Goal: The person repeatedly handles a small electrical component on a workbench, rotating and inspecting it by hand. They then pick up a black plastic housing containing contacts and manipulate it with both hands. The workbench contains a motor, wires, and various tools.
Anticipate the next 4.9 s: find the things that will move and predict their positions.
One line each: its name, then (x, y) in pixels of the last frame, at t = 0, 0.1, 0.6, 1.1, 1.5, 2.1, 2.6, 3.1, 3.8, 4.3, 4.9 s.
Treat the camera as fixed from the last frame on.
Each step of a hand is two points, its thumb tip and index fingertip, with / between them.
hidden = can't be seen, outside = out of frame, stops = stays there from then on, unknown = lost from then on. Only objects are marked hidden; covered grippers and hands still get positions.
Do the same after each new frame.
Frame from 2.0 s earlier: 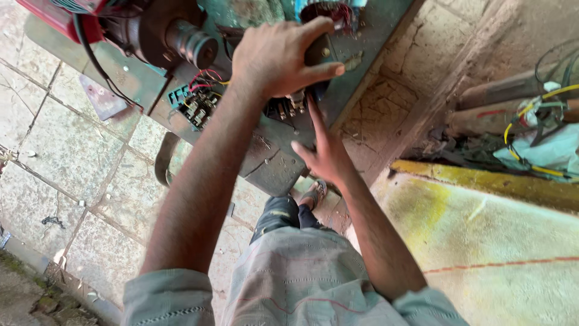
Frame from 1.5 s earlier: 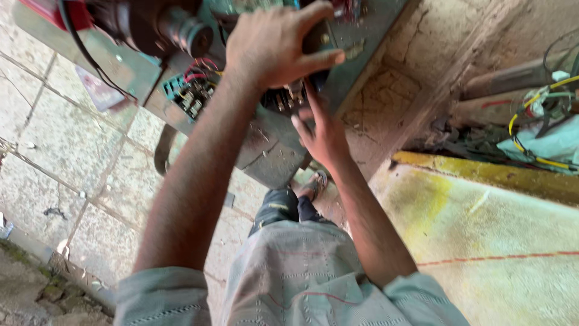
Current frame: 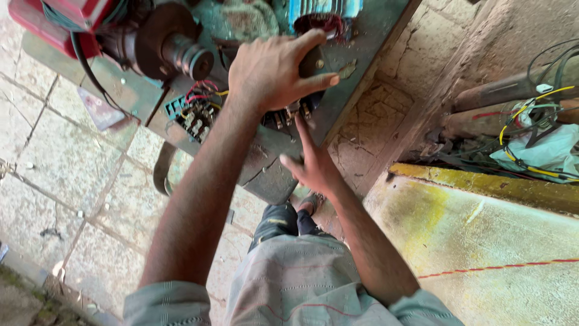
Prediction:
left hand: (338, 82)/(322, 31) (336, 81)/(320, 30) (334, 83)/(319, 32) (344, 74)/(331, 23) (340, 76)/(322, 28) (337, 78)/(320, 32) (331, 73)/(316, 33) (334, 80)/(327, 29) (334, 78)/(326, 30) (339, 76)/(326, 32) (342, 73)/(329, 25)
right hand: (278, 152)/(297, 105) (282, 155)/(299, 111) (277, 153)/(294, 109) (282, 142)/(293, 108) (300, 136)/(297, 123) (262, 150)/(275, 99) (273, 156)/(290, 110) (292, 141)/(292, 120) (263, 158)/(288, 115) (266, 164)/(283, 113) (274, 164)/(283, 110)

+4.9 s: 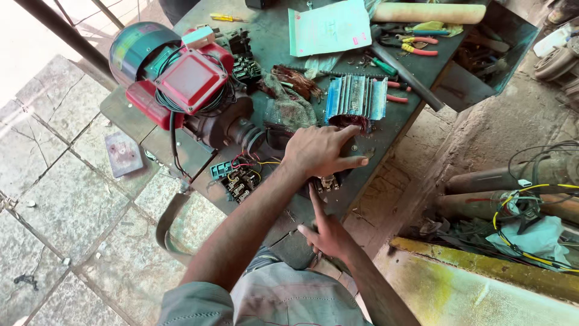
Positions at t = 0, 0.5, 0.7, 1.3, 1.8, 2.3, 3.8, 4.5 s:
left hand: (367, 165)/(357, 128) (371, 168)/(361, 135) (371, 169)/(362, 132) (373, 170)/(363, 136) (373, 172)/(361, 137) (372, 172)/(358, 141) (367, 167)/(354, 133) (371, 169)/(358, 134)
right hand: (298, 227)/(310, 182) (298, 227)/(318, 183) (301, 231)/(314, 184) (301, 231)/(315, 182) (301, 227)/(317, 187) (319, 209)/(317, 189) (333, 216)/(334, 211) (324, 206)/(324, 193)

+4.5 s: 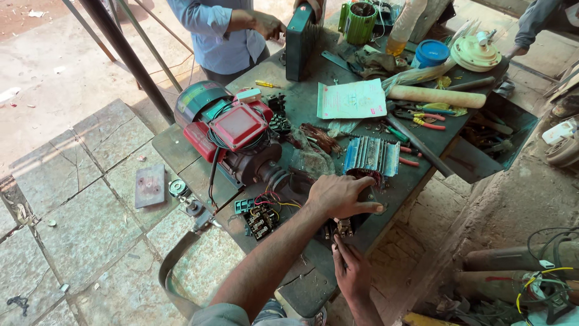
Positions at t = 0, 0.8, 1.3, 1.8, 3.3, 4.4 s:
right hand: (335, 249)/(336, 235) (336, 243)/(335, 232) (330, 237)/(329, 224) (314, 242)/(332, 214) (311, 248)/(333, 218) (312, 247)/(332, 215)

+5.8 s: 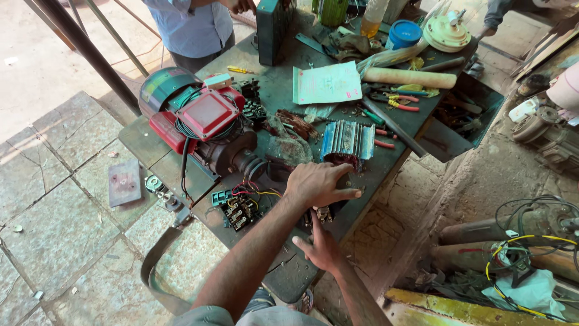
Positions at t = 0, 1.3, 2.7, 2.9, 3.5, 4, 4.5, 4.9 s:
right hand: (296, 237)/(313, 204) (333, 224)/(334, 213) (305, 230)/(324, 200) stops

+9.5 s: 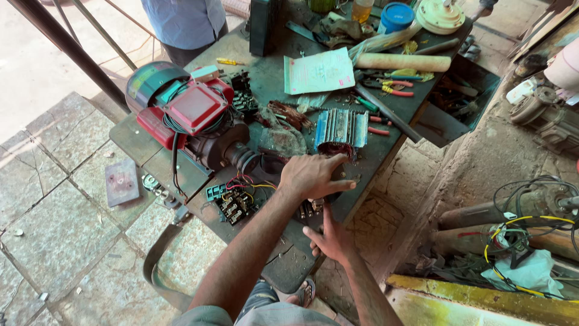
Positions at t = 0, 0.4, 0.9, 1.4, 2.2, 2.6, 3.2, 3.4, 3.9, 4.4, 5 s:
right hand: (306, 225)/(326, 193) (305, 227)/(323, 195) (304, 227)/(324, 192) (304, 225)/(321, 192) (300, 224)/(316, 191) (302, 222)/(322, 189) (302, 223)/(323, 191) (302, 223)/(322, 193) (301, 223)/(314, 194) (307, 220)/(324, 190) (329, 220)/(327, 205)

